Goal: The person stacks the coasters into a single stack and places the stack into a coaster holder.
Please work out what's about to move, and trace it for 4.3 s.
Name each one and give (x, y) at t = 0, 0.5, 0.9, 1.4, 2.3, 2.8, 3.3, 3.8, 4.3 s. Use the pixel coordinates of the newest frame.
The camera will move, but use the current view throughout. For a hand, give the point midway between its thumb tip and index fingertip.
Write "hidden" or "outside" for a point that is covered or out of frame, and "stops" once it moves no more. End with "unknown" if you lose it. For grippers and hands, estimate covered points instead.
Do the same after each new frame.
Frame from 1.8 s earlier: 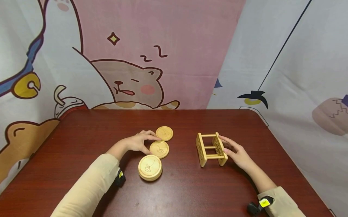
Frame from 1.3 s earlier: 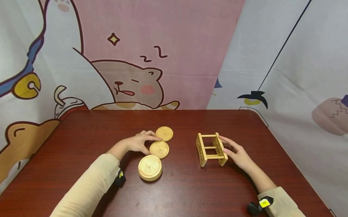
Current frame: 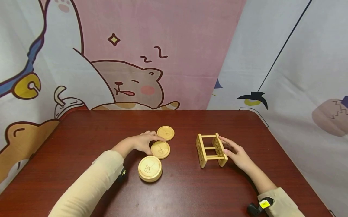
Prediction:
round wooden coaster: (160, 149) (160, 148) (159, 148) (156, 141) (152, 138) (152, 144) (151, 152) (150, 159) (149, 163)
left hand: (164, 150) (162, 148) (162, 148) (159, 142) (155, 141) (156, 146) (155, 154) (154, 162) (153, 166)

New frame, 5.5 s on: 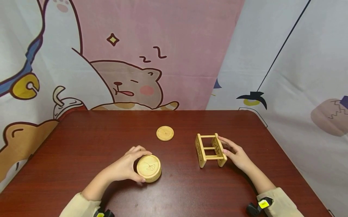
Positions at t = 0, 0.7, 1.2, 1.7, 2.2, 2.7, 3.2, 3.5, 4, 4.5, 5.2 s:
left hand: (152, 169) (150, 163) (149, 147) (155, 138) (160, 134) (165, 132) (167, 133) (168, 134) (169, 134) (169, 134) (166, 133)

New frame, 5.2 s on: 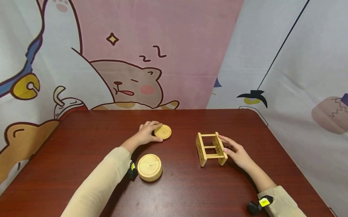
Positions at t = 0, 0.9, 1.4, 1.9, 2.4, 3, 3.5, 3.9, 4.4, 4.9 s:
round wooden coaster: (163, 131) (161, 130) (158, 128) (154, 130) (151, 132) (150, 138) (149, 145) (150, 152) (149, 157) (148, 162)
left hand: (166, 132) (164, 130) (161, 129) (157, 131) (155, 133) (154, 140) (152, 148) (153, 154) (152, 160) (151, 164)

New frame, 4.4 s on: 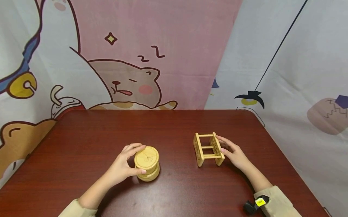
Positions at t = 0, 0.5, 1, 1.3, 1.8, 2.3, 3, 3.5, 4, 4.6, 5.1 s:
left hand: (150, 160) (148, 164) (149, 165) (150, 166) (150, 166) (150, 165) (143, 165) (141, 166) (144, 166) (146, 165) (149, 164)
right hand: (223, 143) (223, 143) (223, 143) (223, 143) (223, 143) (225, 141) (228, 140) (205, 155) (179, 166) (163, 169) (157, 168)

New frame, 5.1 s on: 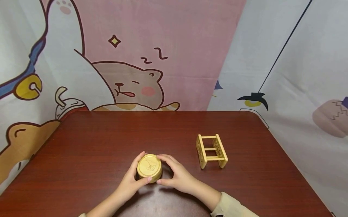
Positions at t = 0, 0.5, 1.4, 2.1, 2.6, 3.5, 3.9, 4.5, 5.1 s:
round wooden coaster: (149, 165) (149, 165) (149, 165) (149, 164) (150, 163) (149, 157) (153, 153) (158, 150) (159, 152)
stack of round wooden coasters: (150, 169) (150, 168) (150, 168) (150, 168) (151, 167) (152, 162) (156, 157) (163, 154) (165, 156)
left hand: (151, 165) (152, 164) (153, 165) (152, 164) (153, 163) (151, 157) (155, 153) (160, 151) (163, 154)
right hand: (160, 170) (159, 170) (158, 170) (158, 170) (159, 168) (162, 162) (166, 158) (168, 156) (169, 158)

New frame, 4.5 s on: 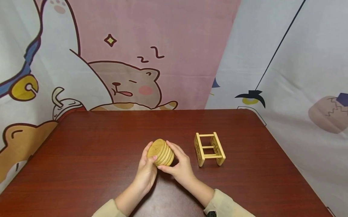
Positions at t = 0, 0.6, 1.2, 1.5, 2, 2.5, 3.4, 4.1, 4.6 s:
round wooden coaster: (156, 149) (157, 151) (157, 153) (157, 155) (158, 156) (157, 157) stops
left hand: (158, 150) (161, 153) (162, 153) (162, 154) stops

